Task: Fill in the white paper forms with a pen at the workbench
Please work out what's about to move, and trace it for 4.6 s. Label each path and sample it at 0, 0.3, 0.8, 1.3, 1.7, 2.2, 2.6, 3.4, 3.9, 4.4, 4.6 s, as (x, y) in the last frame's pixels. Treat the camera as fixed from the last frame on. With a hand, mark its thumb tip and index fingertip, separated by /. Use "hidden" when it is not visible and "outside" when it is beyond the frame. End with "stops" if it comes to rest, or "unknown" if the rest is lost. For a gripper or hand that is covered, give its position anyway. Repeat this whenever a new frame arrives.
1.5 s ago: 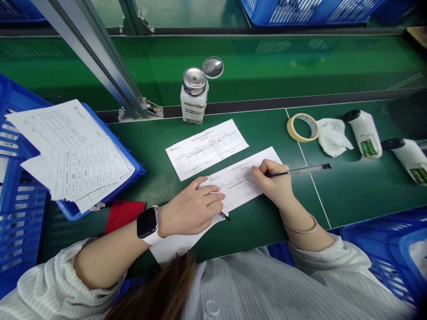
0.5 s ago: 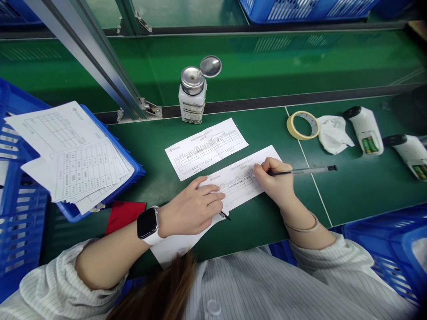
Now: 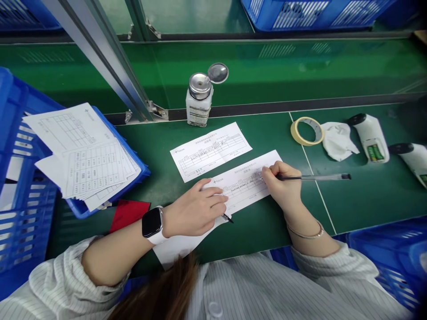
clear ballpoint pen with black grip: (308, 177) (308, 184) (309, 179) (302, 176) (304, 176) (303, 176) (309, 177) (304, 175) (305, 174) (306, 175) (316, 171)
right hand: (264, 169)/(277, 181) (274, 160)/(271, 162) (258, 167)/(271, 179) (259, 171)/(273, 182) (260, 170)/(273, 181) (260, 170)/(272, 182) (263, 169)/(275, 181) (262, 169)/(275, 180) (263, 170)/(276, 180) (264, 169)/(276, 180) (269, 167)/(282, 178)

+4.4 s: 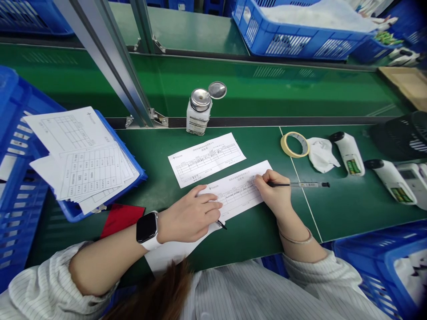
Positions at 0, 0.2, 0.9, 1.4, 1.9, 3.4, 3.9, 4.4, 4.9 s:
clear ballpoint pen with black grip: (294, 184) (303, 181) (315, 185) (303, 181) (298, 180) (324, 207) (300, 285) (302, 245) (306, 250)
black pen cap: (222, 224) (222, 225) (222, 224) (222, 224) (223, 224) (221, 224) (222, 224) (224, 233) (225, 235)
left hand: (211, 222)/(214, 219) (211, 222)/(214, 220) (211, 222)/(214, 219) (211, 222)/(213, 219) (211, 222)/(213, 220) (211, 221)/(214, 220) (211, 224)/(216, 221) (212, 238)/(216, 231) (214, 237)/(221, 229)
right hand: (257, 178)/(268, 188) (261, 175)/(273, 186) (273, 167)/(273, 175) (262, 169)/(272, 183) (259, 173)/(271, 185) (296, 171)/(292, 174) (275, 243)/(268, 236) (296, 224)/(294, 213) (301, 228)/(300, 212)

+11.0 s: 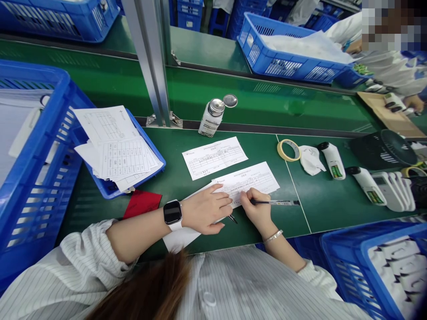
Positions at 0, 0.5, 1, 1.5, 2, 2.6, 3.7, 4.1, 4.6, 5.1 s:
clear ballpoint pen with black grip: (270, 202) (271, 202) (271, 202) (271, 202) (274, 206) (268, 207) (270, 206) (276, 203) (271, 205) (280, 205)

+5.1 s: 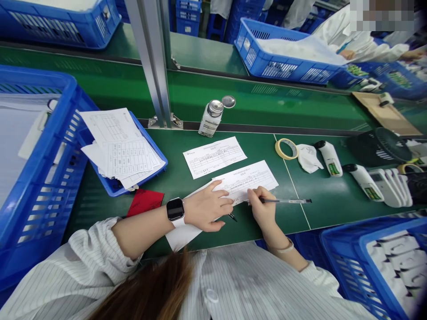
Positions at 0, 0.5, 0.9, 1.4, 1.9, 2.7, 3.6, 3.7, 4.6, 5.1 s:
clear ballpoint pen with black grip: (280, 201) (280, 206) (269, 205) (279, 211) (284, 195) (291, 170) (274, 192) (263, 183) (254, 186) (255, 186)
white form sheet of a pad: (244, 183) (244, 183) (243, 185) (240, 189) (215, 238) (186, 198) stops
black pen cap: (233, 217) (234, 217) (233, 216) (236, 213) (239, 208) (236, 223) (237, 227) stops
left hand: (225, 223)/(229, 213) (227, 224)/(232, 215) (227, 225)/(231, 215) (228, 218)/(232, 208) (229, 211)/(230, 205) (225, 220)/(226, 215) (228, 241)/(230, 215) stops
right hand: (250, 189)/(257, 202) (271, 190)/(275, 181) (263, 192)/(267, 184) (260, 194)/(263, 185) unknown

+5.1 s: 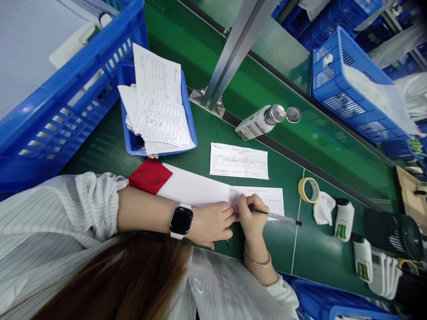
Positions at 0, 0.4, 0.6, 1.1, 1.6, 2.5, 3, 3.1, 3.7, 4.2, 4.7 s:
clear ballpoint pen with black grip: (268, 213) (268, 214) (280, 216) (274, 218) (270, 218) (272, 220) (272, 217) (276, 218) stops
right hand: (242, 196)/(247, 211) (243, 196)/(248, 212) (253, 195)/(254, 208) (246, 196)/(251, 209) (242, 198)/(248, 213) (244, 198)/(251, 213) (247, 198)/(254, 212) stops

